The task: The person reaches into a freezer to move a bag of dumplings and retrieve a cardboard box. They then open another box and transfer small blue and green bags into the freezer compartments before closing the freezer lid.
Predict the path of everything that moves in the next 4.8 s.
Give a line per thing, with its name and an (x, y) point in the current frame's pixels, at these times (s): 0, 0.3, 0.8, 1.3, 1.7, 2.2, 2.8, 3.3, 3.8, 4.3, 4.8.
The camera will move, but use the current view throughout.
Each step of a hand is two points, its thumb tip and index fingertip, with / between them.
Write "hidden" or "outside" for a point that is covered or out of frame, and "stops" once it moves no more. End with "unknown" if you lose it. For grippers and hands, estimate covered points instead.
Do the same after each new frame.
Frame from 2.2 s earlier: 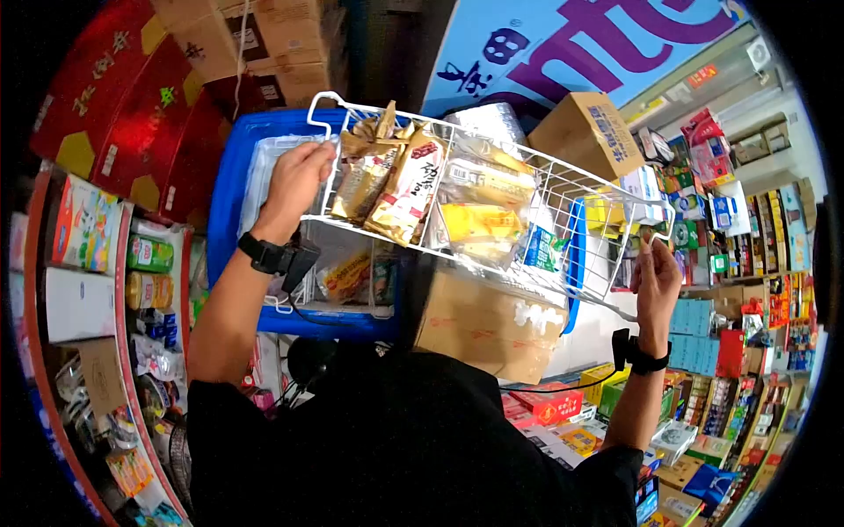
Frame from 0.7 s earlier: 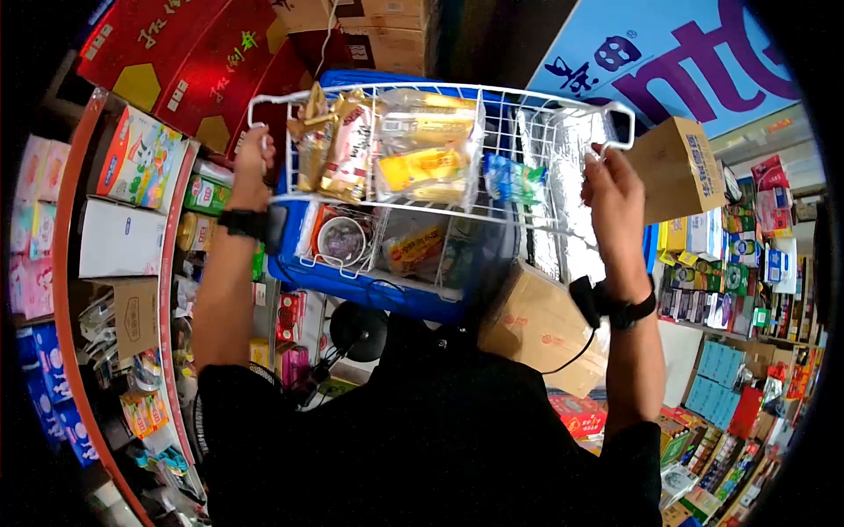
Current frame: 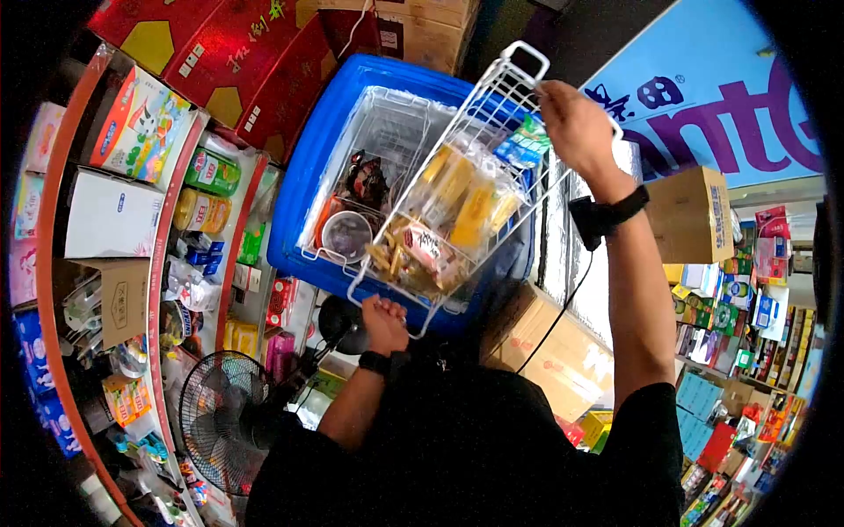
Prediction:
white wire basket of ice creams: (462, 198) (440, 200) (436, 199) (433, 197) (437, 200) (434, 204) (450, 198) (450, 198) (446, 204) stops
small blue and green bag: (524, 142) (467, 143) (463, 150) (455, 158) (456, 163) (463, 166) (479, 157) (479, 157) (468, 164) (461, 173) (461, 173)
left hand: (374, 297)/(379, 309) (394, 310)/(402, 322) (390, 293)/(405, 306) (431, 289)/(417, 267) (431, 285)/(414, 291) (424, 289)/(406, 294) (512, 113)/(501, 76) (490, 144)/(484, 110) (484, 142)/(479, 119) (472, 230)/(467, 186) (432, 296)/(427, 269)
right hand: (545, 99)/(542, 91) (486, 98)/(482, 89) (473, 112)/(476, 86) (499, 131)/(494, 128) (651, 235)/(641, 215) (664, 275)/(658, 259) (628, 401)/(623, 399) (614, 419)/(608, 415) (603, 408)/(597, 402) (600, 406)/(595, 399) (610, 388)/(606, 383)

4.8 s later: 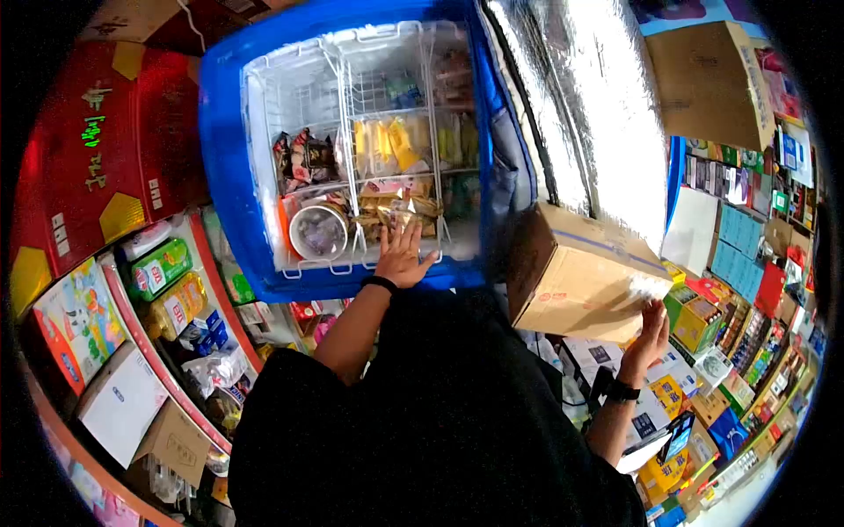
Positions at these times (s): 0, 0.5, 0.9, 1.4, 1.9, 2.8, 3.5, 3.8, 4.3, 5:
cardboard box with red-printed tape: (584, 274) (579, 276) (599, 282) (615, 128) (614, 125) stops
cardboard box with blue lettering: (709, 86) (709, 86) (709, 86) (709, 86) (709, 86) (721, 130) (763, 281) (708, 352) (583, 312) (592, 334)
left hand: (435, 255)/(416, 223) (529, 291)/(515, 243) (601, 322)/(581, 256) (632, 101)/(608, 22) (635, 108)/(622, 44) (705, 55)/(661, 34) (779, 282)/(782, 215) (700, 361)/(700, 301) (565, 298)/(562, 253) (595, 384)/(592, 324)
right hand: (663, 312)/(658, 299) (661, 314)/(646, 298) (672, 314)/(663, 293) (690, 227)/(671, 201) (766, 251)/(756, 222) (766, 195)/(772, 178) (756, 323)/(758, 308) (721, 390)/(722, 376) (640, 401)/(664, 362) (630, 415)/(662, 407)

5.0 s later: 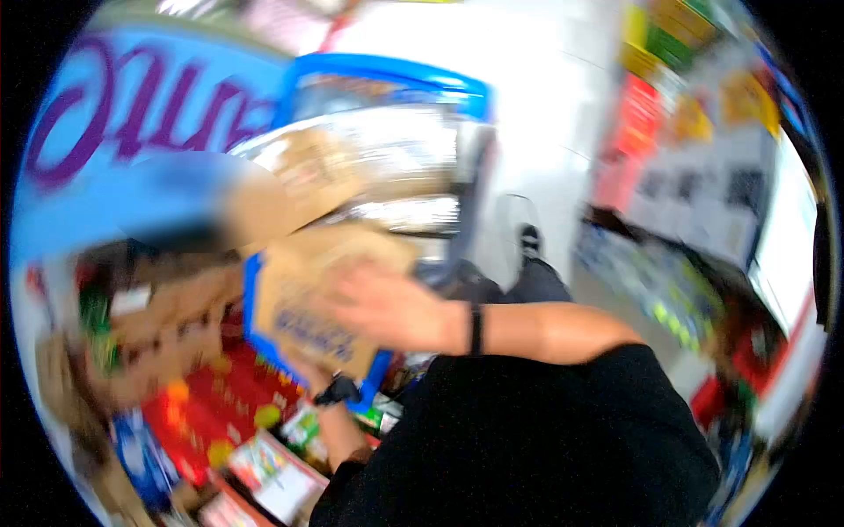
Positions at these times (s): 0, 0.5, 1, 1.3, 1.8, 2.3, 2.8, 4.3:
cardboard box with blue lettering: (330, 300) (311, 299) (289, 332) (290, 341) (285, 358) (293, 347) (290, 337) (365, 276)
strip of clear packing tape: hidden hidden hidden hidden (276, 357) (301, 361) (357, 302) hidden
left hand: (280, 342)/(284, 314) (281, 321)/(272, 294) (276, 329)/(256, 310) (293, 349)/(270, 341) (298, 348)/(280, 346) (294, 364)/(311, 365) (344, 321)/(343, 314) (352, 299)/(366, 292)
right hand: (358, 325)/(321, 301) (304, 343)/(259, 328) (306, 344)/(263, 332) (306, 342)/(284, 339) (281, 373)/(264, 375) (317, 377)/(277, 356) (309, 356)/(282, 338) (359, 288)/(352, 213)

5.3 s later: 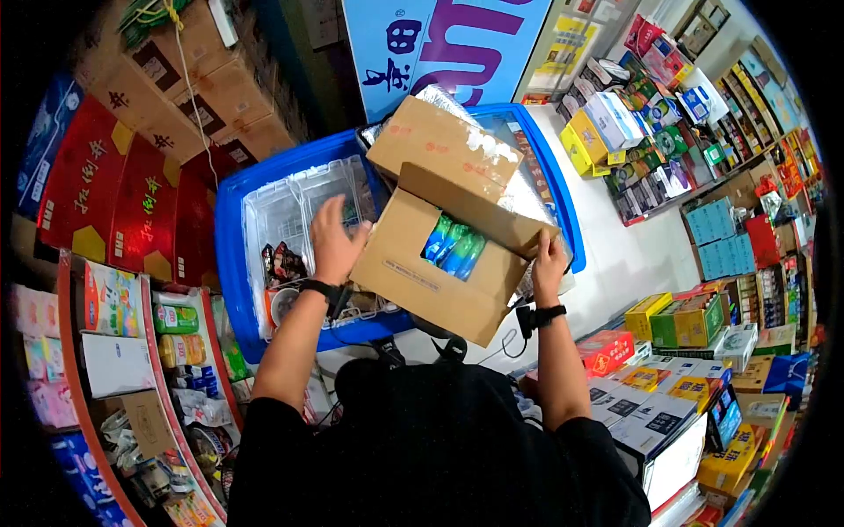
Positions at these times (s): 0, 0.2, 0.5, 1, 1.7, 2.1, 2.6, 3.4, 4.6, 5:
bunch of blue and green bags: hidden hidden (437, 276) (437, 276) (437, 276) (437, 276) (437, 276) (422, 259) (424, 281) (433, 283)
left hand: (375, 230)/(348, 197) (404, 294)/(418, 255) (388, 324)/(385, 319) (403, 332)/(404, 307) (351, 283)/(325, 246) (391, 311)/(358, 256) (405, 297)/(383, 249) (427, 272)/(392, 238) (419, 296)/(386, 263) (416, 307)/(385, 270)
right hand: (545, 231)/(536, 238) (532, 221)/(526, 238) (530, 218)/(522, 232) (534, 221)/(533, 231) (517, 312)/(528, 311) (491, 359)/(519, 298) (496, 291)/(530, 270) (515, 230)/(546, 224) (513, 231)/(541, 225) (512, 232)/(540, 227)

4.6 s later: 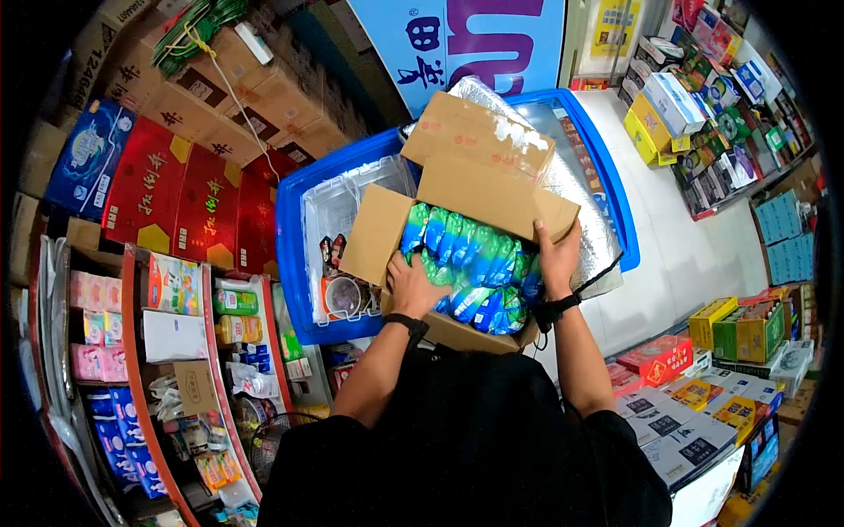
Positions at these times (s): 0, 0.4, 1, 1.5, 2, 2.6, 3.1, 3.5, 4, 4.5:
cardboard box with blue lettering: (472, 261) (471, 260) (463, 256) (465, 257) (488, 275) (507, 292) (513, 310) (517, 335) (547, 352) (544, 354)
bunch of blue and green bags: (433, 273) (432, 275) (412, 277) (306, 248) (305, 202) (336, 209) (356, 212) (356, 213) (357, 215) (359, 220)
left hand: (446, 288)/(415, 255) (439, 299)/(409, 262) (433, 305)/(399, 272) (327, 278)/(313, 257) (315, 215)/(307, 211) (344, 217)/(334, 215) (365, 217)/(351, 217) (363, 214)/(353, 212) (361, 218)/(348, 212) (358, 220)/(349, 216)
right hand: (540, 223)/(575, 216) (540, 224)/(574, 218) (539, 223)/(568, 214) (537, 220)/(568, 212) (549, 226)/(572, 216) (566, 234)/(590, 231) (574, 239)/(595, 241) (594, 245)/(613, 249) (622, 273)/(648, 266) (618, 278)/(648, 268)

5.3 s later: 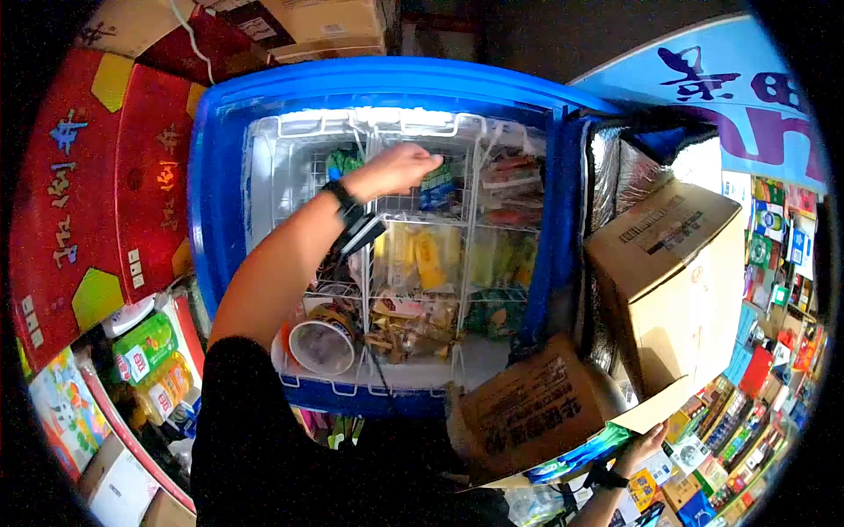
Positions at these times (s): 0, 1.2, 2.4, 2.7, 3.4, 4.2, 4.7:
cardboard box with blue lettering: (547, 422) (554, 420) (565, 419) (578, 440) (587, 465) (585, 460) (562, 423)
small blue and green bag: (437, 184) (313, 185) hidden hidden hidden hidden hidden
bunch of blue and green bags: hidden hidden (520, 437) (520, 437) (524, 445) (524, 442) (386, 518)
left hand: (441, 160)/(430, 166) (313, 177)/(301, 174) outside (553, 495)/(549, 485) (550, 491)/(560, 480) (544, 491)/(548, 481) outside

